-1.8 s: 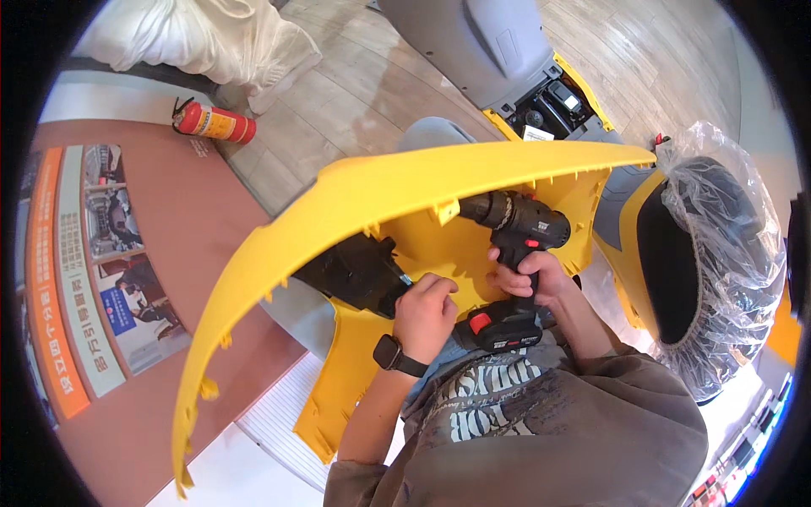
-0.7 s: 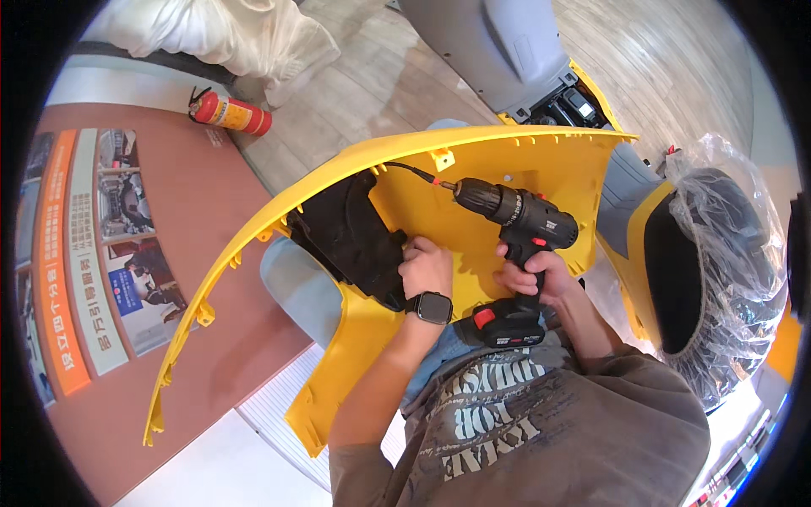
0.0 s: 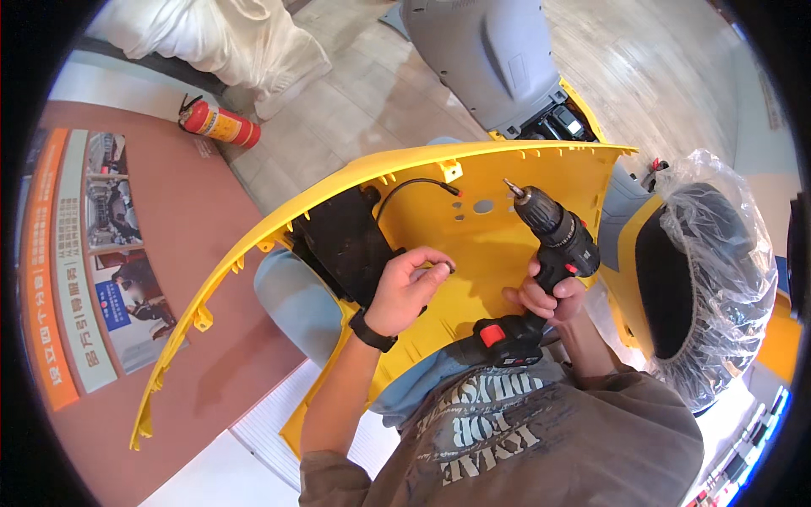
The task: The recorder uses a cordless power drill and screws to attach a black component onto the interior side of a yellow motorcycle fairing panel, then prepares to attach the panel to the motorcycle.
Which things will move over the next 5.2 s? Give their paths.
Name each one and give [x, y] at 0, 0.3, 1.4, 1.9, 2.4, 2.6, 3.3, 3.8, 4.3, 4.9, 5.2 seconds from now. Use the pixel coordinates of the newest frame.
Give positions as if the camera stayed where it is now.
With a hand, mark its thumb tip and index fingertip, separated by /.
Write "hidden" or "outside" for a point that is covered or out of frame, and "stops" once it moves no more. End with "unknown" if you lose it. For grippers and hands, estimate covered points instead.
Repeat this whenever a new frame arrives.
black cordless drill: [559, 241] [550, 246] [541, 252] [539, 251] [540, 252] [540, 252] [539, 250] stops
small dark screw: [449, 267] [429, 228] [414, 215] [411, 215] [414, 217] [414, 215] [411, 212] stops
left hand: [449, 270]/[453, 270] [419, 230]/[430, 228] [410, 217]/[414, 209] [410, 220]/[412, 212] [412, 220]/[413, 210] [411, 219]/[411, 207] [408, 218]/[420, 204] [405, 220]/[415, 202] stops
right hand: [564, 293]/[531, 271] [557, 299]/[521, 278] [551, 307]/[508, 285] [550, 305]/[507, 285] unknown

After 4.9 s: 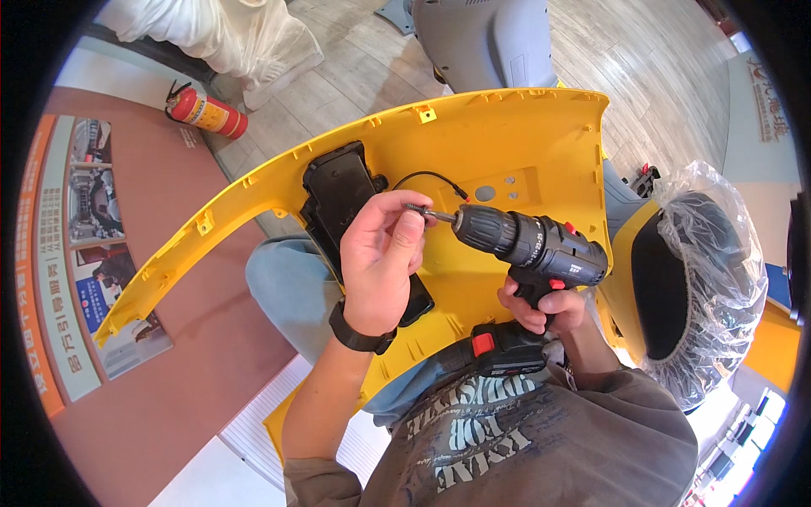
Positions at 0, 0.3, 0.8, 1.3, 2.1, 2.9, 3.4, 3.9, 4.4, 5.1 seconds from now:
black cordless drill: [540, 250] [540, 248] [538, 245] [532, 243] [526, 252] [530, 251] [530, 250] [528, 252] [530, 250] [544, 204]
yellow fairing panel: [440, 198] [440, 198] [440, 198] [440, 198] [440, 198] [440, 198] [440, 198] [440, 198] [440, 198] [436, 214]
black plastic housing with cable: [342, 212] [342, 212] [342, 212] [342, 212] [342, 212] [342, 212] [342, 212] [342, 212] [342, 212] [358, 227]
small dark screw: [416, 208] [417, 207] [424, 209] [397, 206] [398, 214] [403, 218] [401, 214] [398, 215] [400, 212] [392, 147]
left hand: [415, 216]/[422, 199] [417, 217]/[420, 194] [422, 219]/[427, 200] [382, 208]/[376, 190] [390, 218]/[383, 190] [393, 223]/[382, 201] [392, 221]/[379, 202] [398, 222]/[386, 202] [392, 220]/[384, 181] [464, 286]/[463, 264]
right hand: [550, 305]/[507, 286] [550, 303]/[507, 284] [548, 301]/[506, 283] [541, 296]/[501, 278] [537, 307]/[497, 286] [540, 306]/[498, 287] [538, 305]/[498, 285] [537, 307]/[495, 286] [540, 306]/[498, 287] [542, 264]/[516, 224]

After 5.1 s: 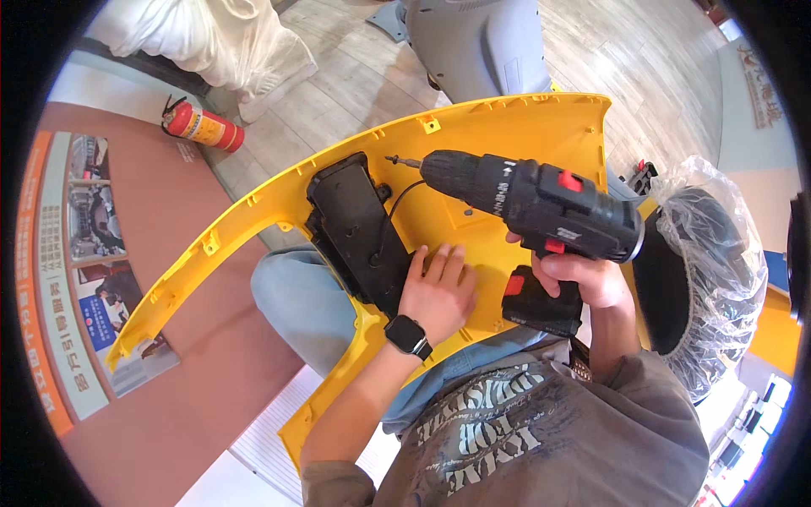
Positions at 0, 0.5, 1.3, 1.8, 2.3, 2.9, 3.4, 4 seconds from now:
black cordless drill: [545, 209] [503, 223] [458, 225] [460, 220] [460, 216] [457, 216] [529, 201] [538, 187]
small dark screw: [393, 158] [387, 188] hidden hidden hidden hidden hidden hidden
left hand: [467, 293]/[466, 271] [447, 271]/[440, 257] [444, 273]/[437, 256] [447, 272]/[439, 256] [449, 271]/[442, 259] [449, 271]/[441, 258] [439, 264]/[435, 260] [418, 276]/[417, 274]
right hand: [545, 268]/[517, 231] [503, 268]/[495, 234] [469, 260]/[483, 245] [469, 257]/[483, 241] [471, 253]/[481, 233] [474, 254]/[482, 230] [535, 246]/[506, 229] [551, 223]/[505, 217]

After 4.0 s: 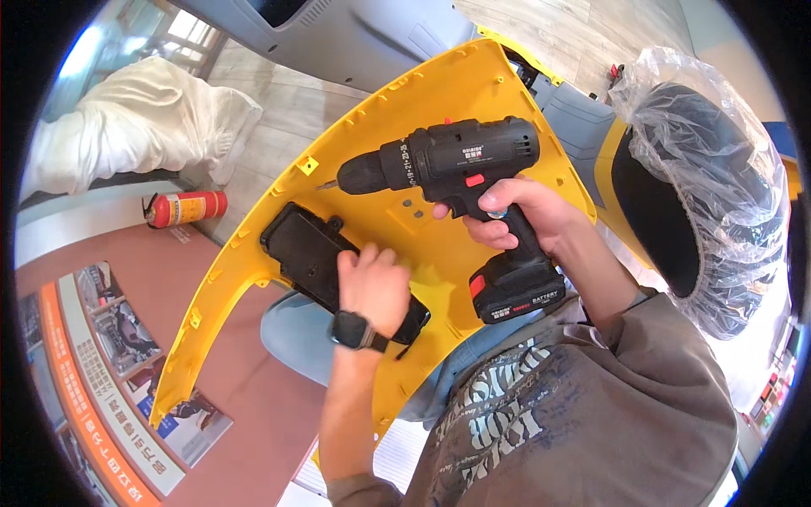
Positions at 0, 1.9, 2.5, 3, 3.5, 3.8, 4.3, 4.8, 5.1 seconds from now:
black cordless drill: [459, 165] [459, 217] [456, 219] [452, 214] stops
yellow fairing panel: [387, 226] [333, 252] [333, 252] [333, 252] [412, 240] [414, 235] [388, 256] [384, 251] [383, 252]
black plastic housing with cable: [323, 266] [287, 289] [287, 289] [287, 289] [344, 269] [347, 270] [343, 279] stops
small dark screw: hidden [331, 302] [333, 302] [339, 287] [336, 260] [341, 253] stops
left hand: [398, 284]/[398, 281] [345, 310]/[318, 309] [344, 308]/[322, 302] [322, 293]/[316, 288] [450, 284]/[443, 283] [464, 270]/[457, 268] [291, 268]/[285, 266] [290, 273]/[279, 273] [288, 270]/[280, 271]
right hand: [484, 202]/[440, 210] [518, 258]/[457, 254] [515, 259]/[456, 259] [508, 252]/[455, 255] [502, 250]/[450, 248] [502, 247]/[450, 246] [507, 259]/[455, 244] stops

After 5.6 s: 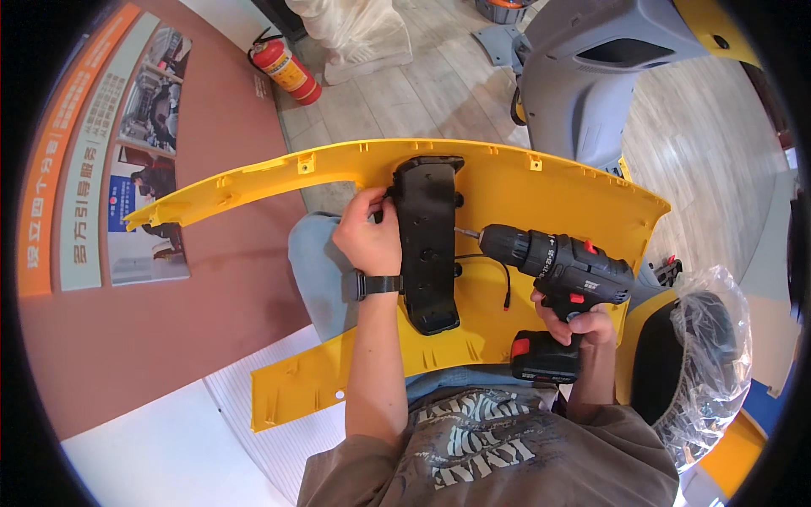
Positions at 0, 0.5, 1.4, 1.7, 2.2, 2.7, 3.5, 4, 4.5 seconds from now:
black cordless drill: [564, 267] [567, 266] [520, 241] [492, 225] [487, 221] [485, 221] [475, 220] [463, 224] [466, 226]
black plastic housing with cable: [428, 243] [432, 242] [441, 245] [436, 250] [435, 252] [438, 251] stops
left hand: [384, 200]/[378, 190] [389, 198]/[377, 191] [410, 196]/[392, 189] [410, 197]/[389, 189] [412, 194]/[392, 186] stops
right hand: [577, 328]/[538, 288] [578, 323]/[542, 285] [517, 299]/[514, 263] [497, 275]/[507, 253] [495, 271]/[507, 251] [495, 271]/[509, 243] [492, 276]/[496, 229] [478, 276]/[478, 233] [484, 272]/[489, 245]

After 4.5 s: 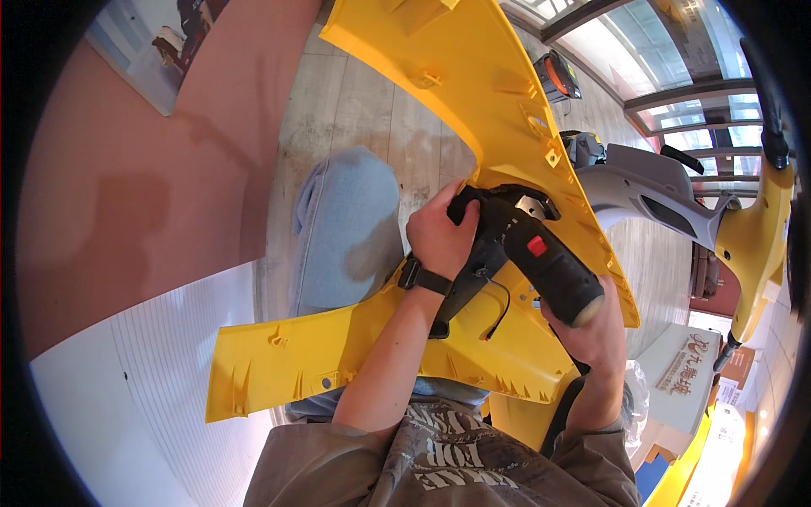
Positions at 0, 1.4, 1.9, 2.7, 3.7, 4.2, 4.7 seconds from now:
black cordless drill: [544, 262] [536, 259] [539, 254] [548, 249] [552, 245] [550, 259] [551, 257]
right hand: [544, 306]/[555, 287] [547, 308]/[554, 266] [550, 298]/[556, 257] [548, 293]/[555, 255] [557, 287]/[567, 252] [557, 297]/[559, 262] [558, 288]/[559, 259]

